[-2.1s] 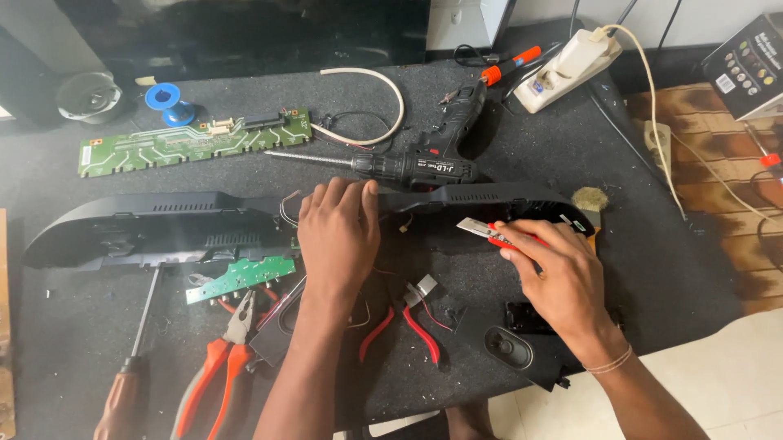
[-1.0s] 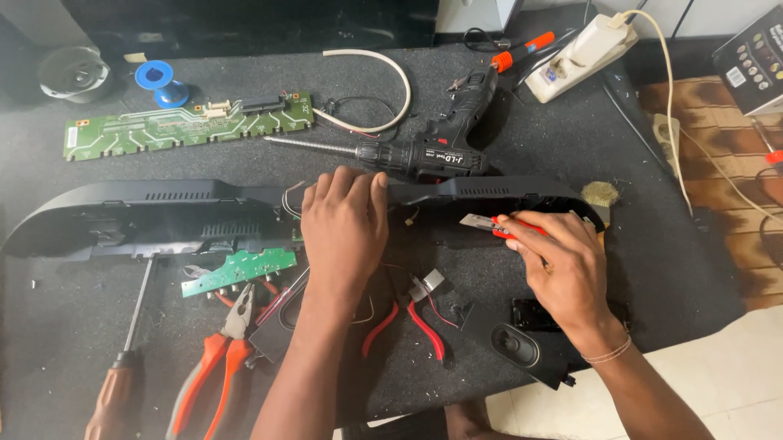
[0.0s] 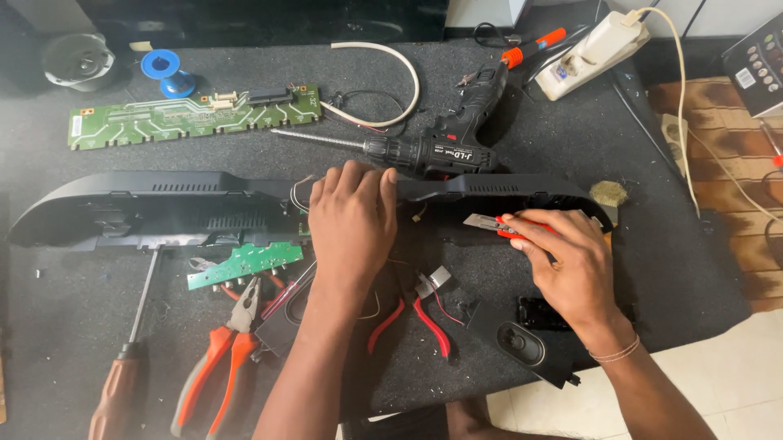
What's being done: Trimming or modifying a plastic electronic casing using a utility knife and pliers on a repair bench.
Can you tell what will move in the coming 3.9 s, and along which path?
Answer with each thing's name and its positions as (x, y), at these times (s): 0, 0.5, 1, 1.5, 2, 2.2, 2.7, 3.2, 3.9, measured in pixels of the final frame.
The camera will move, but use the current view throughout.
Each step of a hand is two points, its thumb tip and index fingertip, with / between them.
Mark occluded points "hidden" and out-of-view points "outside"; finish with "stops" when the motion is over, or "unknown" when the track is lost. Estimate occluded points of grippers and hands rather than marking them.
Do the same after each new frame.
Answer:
red utility knife: (513, 227) (511, 226) (509, 226) (549, 253) (526, 312) (499, 327) (445, 306) (356, 288) (422, 250)
long black plastic casing: (313, 211) (311, 211) (313, 210) (320, 207) (333, 207) (352, 217) stops
left hand: (391, 172)/(383, 189) (392, 172)/(384, 188) (392, 172)/(383, 188) (394, 173)/(381, 191) (410, 182)/(411, 178) (431, 256)/(443, 240) (443, 324)/(419, 269) (386, 306)/(374, 277) (419, 277)/(406, 246)
right hand: (511, 238)/(505, 221) (508, 239)/(502, 221) (508, 239)/(501, 220) (550, 268)/(547, 238) (521, 299)/(515, 253) (490, 315)/(479, 258) (472, 337)/(465, 284) (549, 279)/(538, 262) (586, 213)/(600, 178)

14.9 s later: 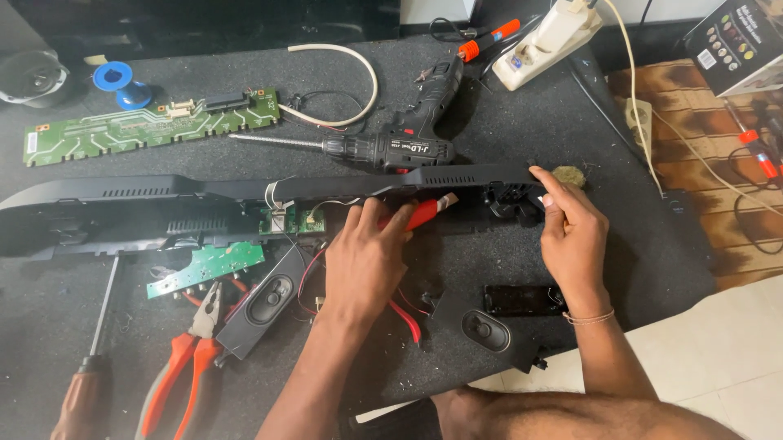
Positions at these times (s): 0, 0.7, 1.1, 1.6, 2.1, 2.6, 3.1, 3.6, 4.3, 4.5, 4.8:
red utility knife: (412, 219) (417, 226) (361, 302) (403, 371) (435, 332) (507, 272) (482, 246) (463, 208) (468, 212) stops
long black plastic casing: (291, 209) (294, 209) (292, 210) (277, 213) (277, 213) (277, 213) (277, 213) (282, 210) (273, 208) stops
left hand: (411, 237)/(410, 211) (409, 251)/(414, 213) (346, 333)/(352, 283) (389, 395)/(423, 358) (435, 356)/(439, 303) (521, 421)/(488, 295) (345, 231)/(350, 206) (349, 211)/(340, 167) (351, 215)/(340, 169) stops
right hand: (550, 194)/(530, 167) (544, 197)/(531, 165) (539, 197)/(535, 168) (547, 213)/(550, 181) (475, 350)/(446, 297) (513, 295)/(481, 269) (492, 258)/(474, 221) (465, 220)/(456, 201) (472, 224)/(460, 211) (476, 223)/(465, 213) (478, 225)/(466, 215)

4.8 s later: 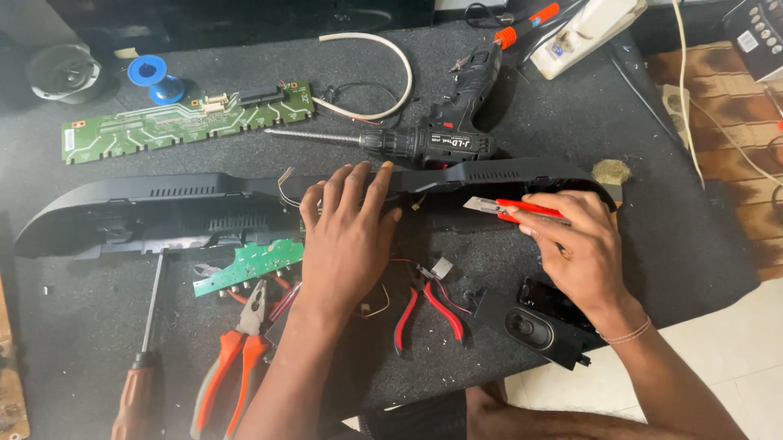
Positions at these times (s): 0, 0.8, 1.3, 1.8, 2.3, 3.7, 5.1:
red utility knife: (519, 210) (519, 209) (525, 212) (523, 212) (521, 208) (513, 210) (478, 209)
left hand: (398, 216)/(387, 166) (396, 220)/(386, 168) (396, 219)/(387, 170) (392, 215)/(387, 174) (391, 214)/(386, 173) (383, 206)/(377, 169) (361, 200)/(366, 172)
right hand: (523, 222)/(512, 213) (524, 221)/(513, 212) (530, 219)/(519, 214) (540, 215)/(521, 212) (541, 212)/(519, 209) (517, 224)/(512, 208) (481, 223)/(475, 207)

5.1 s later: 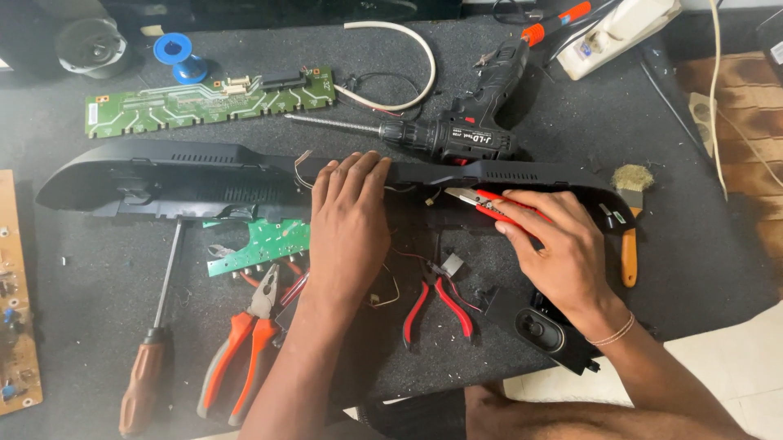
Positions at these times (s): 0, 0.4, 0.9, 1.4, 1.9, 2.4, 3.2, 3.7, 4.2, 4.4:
red utility knife: (497, 207) (527, 215) (555, 237) (533, 226) (534, 228) (542, 225) (551, 222) stops
long black plastic casing: (335, 191) (338, 192) (350, 195) (346, 190) stops
left hand: (378, 190)/(386, 162) (381, 188)/(386, 159) (456, 287)/(460, 261) (460, 273)/(440, 224) stops
right hand: (498, 221)/(493, 203) (528, 225)/(525, 203) (555, 250)/(556, 220) (539, 232)/(535, 214) (545, 232)/(534, 215) (551, 231)/(544, 212) (560, 233)/(550, 212) stops

